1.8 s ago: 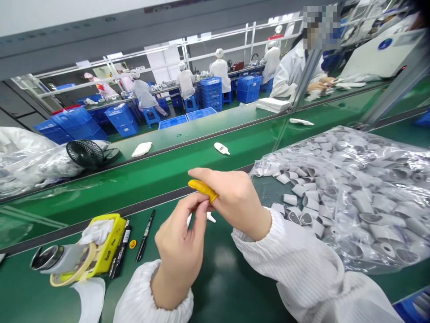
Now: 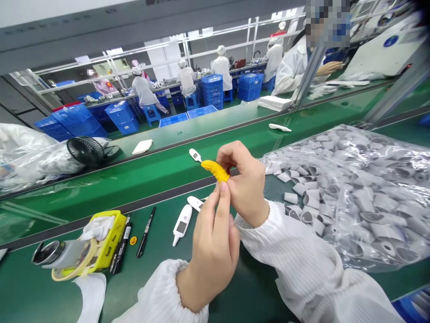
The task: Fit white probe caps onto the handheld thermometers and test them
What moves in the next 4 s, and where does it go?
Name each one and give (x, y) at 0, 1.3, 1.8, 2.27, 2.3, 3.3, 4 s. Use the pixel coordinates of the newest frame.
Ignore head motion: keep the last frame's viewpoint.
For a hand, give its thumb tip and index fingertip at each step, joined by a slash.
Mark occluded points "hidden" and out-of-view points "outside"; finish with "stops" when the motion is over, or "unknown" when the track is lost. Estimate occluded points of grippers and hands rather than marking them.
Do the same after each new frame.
white handheld thermometer: (196, 155) (196, 155) (171, 162) (173, 156) (171, 156) hidden (193, 174)
white probe cap: hidden hidden hidden hidden hidden (233, 143) (217, 156)
left hand: (226, 216)/(230, 185) (198, 179)/(201, 169) (170, 165)/(170, 160) (172, 164)/(170, 161) (174, 163)/(172, 159) (208, 183)/(208, 161) (226, 195)/(198, 159)
right hand: (222, 168)/(220, 169) (259, 161)/(258, 162) (288, 206)/(280, 205) (277, 189)/(273, 190) (276, 184)/(272, 186) (237, 127)/(230, 134) (214, 150)/(210, 144)

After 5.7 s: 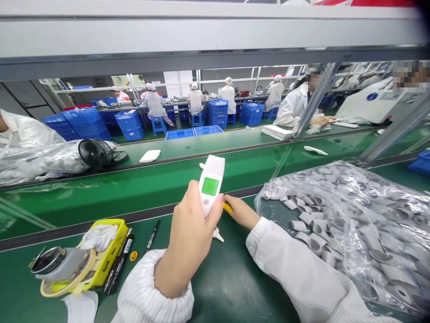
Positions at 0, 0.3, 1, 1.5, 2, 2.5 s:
white handheld thermometer: (210, 189) (211, 189) (210, 192) (210, 198) (219, 205) (216, 195)
white probe cap: (215, 166) (217, 165) (209, 163) (218, 169) (229, 179) (219, 171)
small pry tool with cream handle: hidden (234, 172) (228, 193) (227, 193) (236, 214) (232, 231)
left hand: (217, 193)/(205, 202) (217, 191)/(208, 199) (209, 182)/(215, 177) (212, 180)/(221, 183) (222, 205)/(229, 177) (221, 201)/(216, 167)
right hand: (218, 200)/(222, 202) (236, 166)/(228, 174) (232, 192)/(229, 196) (225, 194)/(225, 196) (235, 190)/(222, 194) (227, 199)/(219, 202)

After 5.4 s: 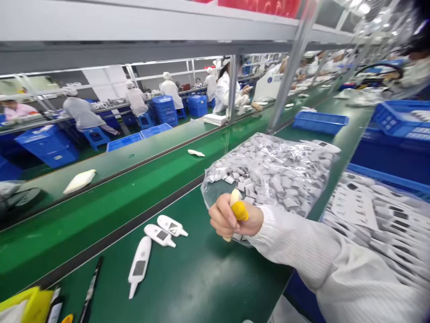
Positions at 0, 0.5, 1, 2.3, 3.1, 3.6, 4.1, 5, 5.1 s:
white handheld thermometer: (196, 153) (196, 153) (196, 153) (135, 197) (145, 211) (149, 209) (146, 205) (115, 203) (105, 208)
white probe cap: hidden hidden hidden (222, 172) (138, 178) (140, 181) (140, 179) (127, 168) (111, 173)
small pry tool with cream handle: (234, 201) (259, 186) (242, 194) (236, 172) (167, 180) (167, 188) (167, 183) (151, 181) (149, 183)
right hand: (235, 206)/(235, 223) (264, 192)/(260, 205) (243, 192)/(236, 194) (221, 171)/(223, 168) (140, 177)/(133, 168) (142, 181)/(131, 171) (143, 176)/(129, 169) (146, 181)/(153, 189) (146, 185)/(154, 195)

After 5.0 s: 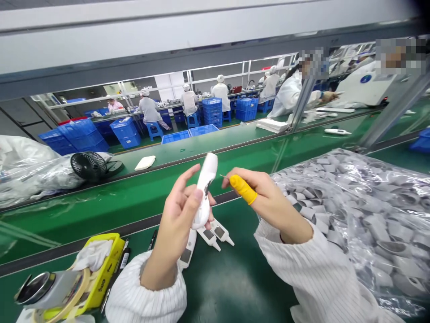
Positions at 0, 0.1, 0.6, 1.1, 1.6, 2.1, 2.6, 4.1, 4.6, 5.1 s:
white handheld thermometer: (204, 195) (197, 196) (200, 199) (206, 209) (204, 200) (202, 197) (209, 198) outside outside outside
white probe cap: (210, 163) (197, 165) (202, 170) (216, 178) (204, 171) (202, 171) (210, 174) outside outside outside
small pry tool with cream handle: (227, 181) (226, 183) (216, 194) (230, 208) (228, 224) (224, 234) (234, 190) hidden (291, 193) (273, 186)
left hand: (205, 184)/(200, 169) (194, 181)/(201, 173) (199, 186)/(205, 178) (209, 201)/(222, 184) (210, 201)/(201, 168) (210, 200)/(199, 166) (213, 207)/(205, 167) outside (5, 293)/(1, 278) (183, 258)/(178, 255)
right hand: (225, 180)/(225, 189) (225, 184)/(228, 195) (219, 194)/(221, 203) (217, 196)/(205, 201) (212, 207)/(208, 202) (215, 205)/(208, 199) (200, 203)/(212, 187) unknown

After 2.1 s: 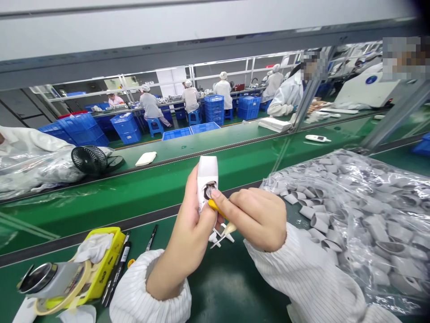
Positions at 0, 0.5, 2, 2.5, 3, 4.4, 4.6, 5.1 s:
white handheld thermometer: (208, 192) (214, 193) outside outside outside stops
white handheld thermometer: (187, 246) (187, 246) (187, 246) (187, 246) (182, 243) (224, 205) (225, 206) (225, 198)
white probe cap: (208, 166) (214, 169) outside outside outside stops
white probe cap: hidden hidden hidden hidden (259, 172) (244, 171) stops
small pry tool with cream handle: (228, 230) (238, 186) hidden (293, 192) (277, 184) (274, 184) (276, 183) (269, 186)
left hand: (213, 196)/(203, 161) (216, 203)/(209, 163) outside (9, 282)/(4, 267) (184, 253)/(179, 250) (241, 206)/(228, 179) (241, 207)/(224, 176) (237, 200)/(225, 205)
right hand: (220, 201)/(212, 194) (204, 199)/(216, 182) unknown

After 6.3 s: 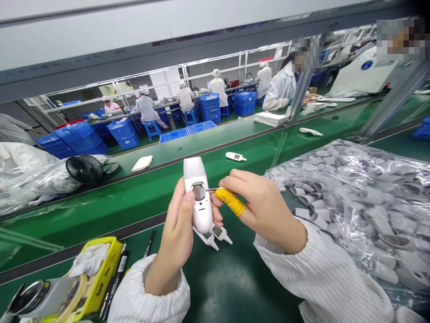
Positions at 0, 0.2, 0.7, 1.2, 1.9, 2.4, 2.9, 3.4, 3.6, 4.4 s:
white handheld thermometer: (199, 198) (200, 196) (210, 208) (208, 207) (204, 212) (203, 209) (201, 205) (210, 202) (208, 203) (201, 183)
white probe cap: (194, 168) (198, 169) (218, 178) (209, 173) (196, 188) (197, 183) (197, 180) (212, 179) (207, 175) (208, 170)
small pry tool with cream handle: (216, 190) (215, 191) (230, 209) (234, 242) hidden hidden hidden (233, 196) (265, 202) (292, 201)
left hand: (194, 186)/(205, 182) (198, 186)/(206, 184) (213, 203)/(223, 185) (215, 213)/(208, 174) (228, 228)/(207, 178) unknown
right hand: (222, 190)/(221, 196) (223, 190)/(224, 198) (220, 195)/(206, 201) (216, 212)/(209, 212) unknown

